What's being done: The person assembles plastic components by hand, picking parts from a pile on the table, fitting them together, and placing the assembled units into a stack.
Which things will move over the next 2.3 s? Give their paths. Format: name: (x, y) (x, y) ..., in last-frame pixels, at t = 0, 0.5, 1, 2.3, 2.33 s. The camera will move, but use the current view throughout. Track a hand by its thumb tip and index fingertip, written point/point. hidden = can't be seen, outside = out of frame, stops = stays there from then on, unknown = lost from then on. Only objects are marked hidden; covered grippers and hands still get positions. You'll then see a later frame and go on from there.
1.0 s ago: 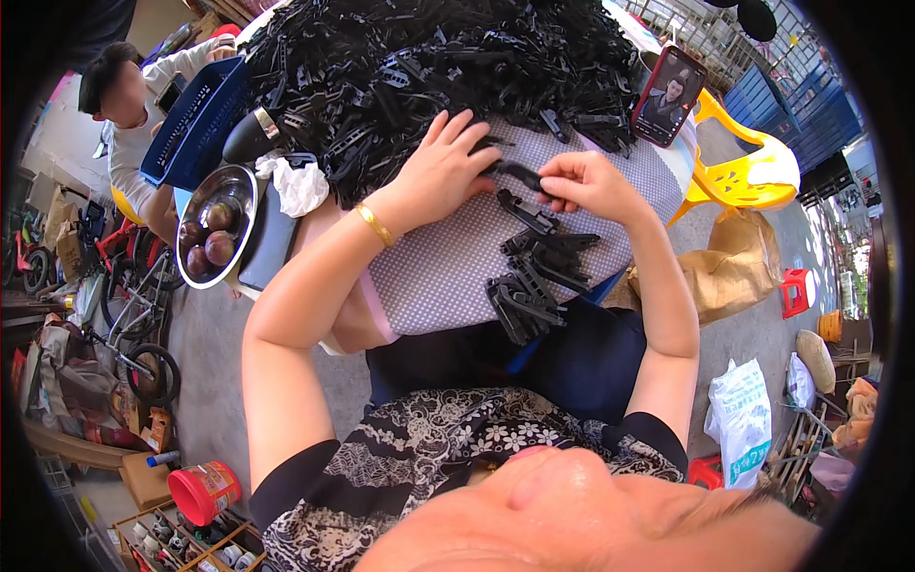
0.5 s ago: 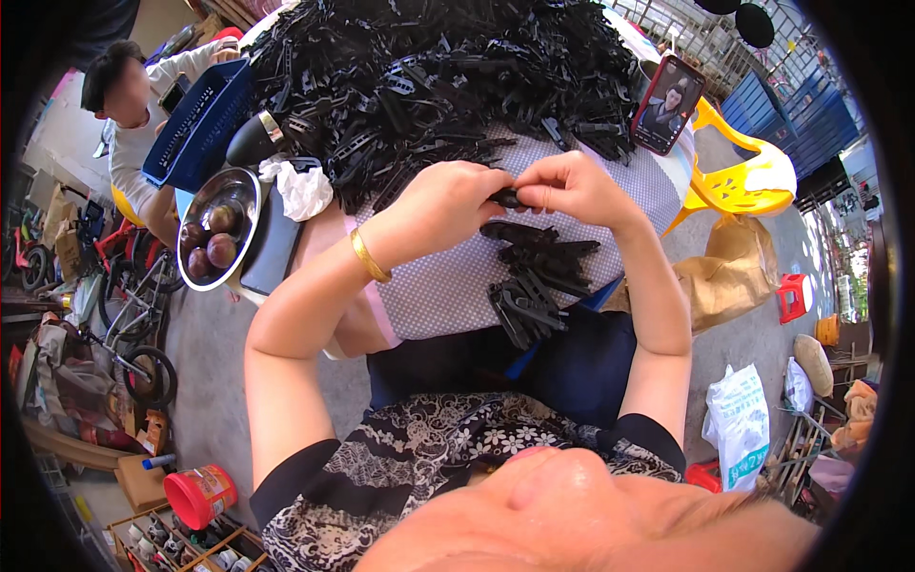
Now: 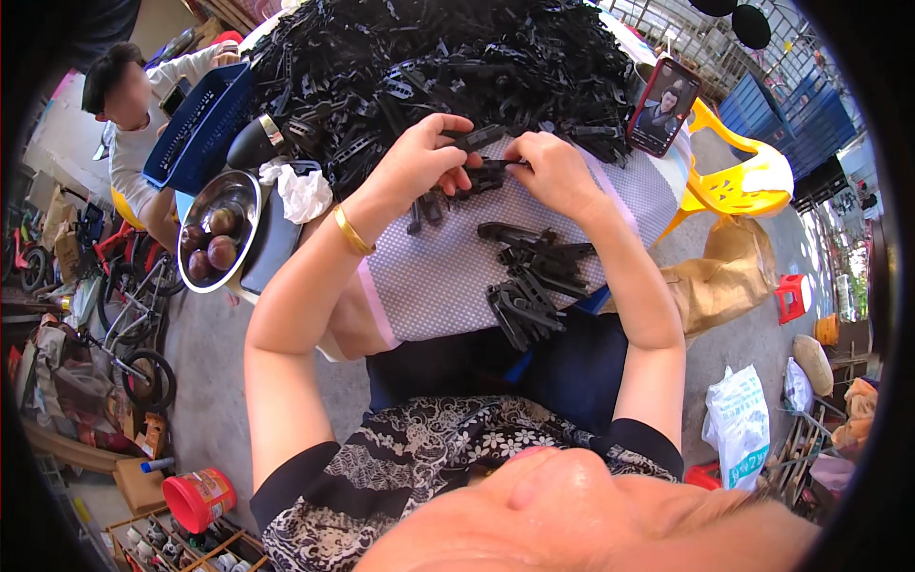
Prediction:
curved black plastic clip half: (470, 139) (492, 164) (487, 156) hidden hidden
thin black plastic clip half: (499, 166) (518, 165) (517, 167) hidden hidden
left hand: (463, 154)/(470, 128) (484, 168)/(495, 153) (496, 172)/(501, 144) (525, 264)/(546, 237) (527, 269)/(549, 240)
right hand: (517, 164)/(513, 153) (519, 172)/(520, 154) (514, 177)/(519, 145) (503, 179)/(496, 171) (496, 187)/(490, 178)

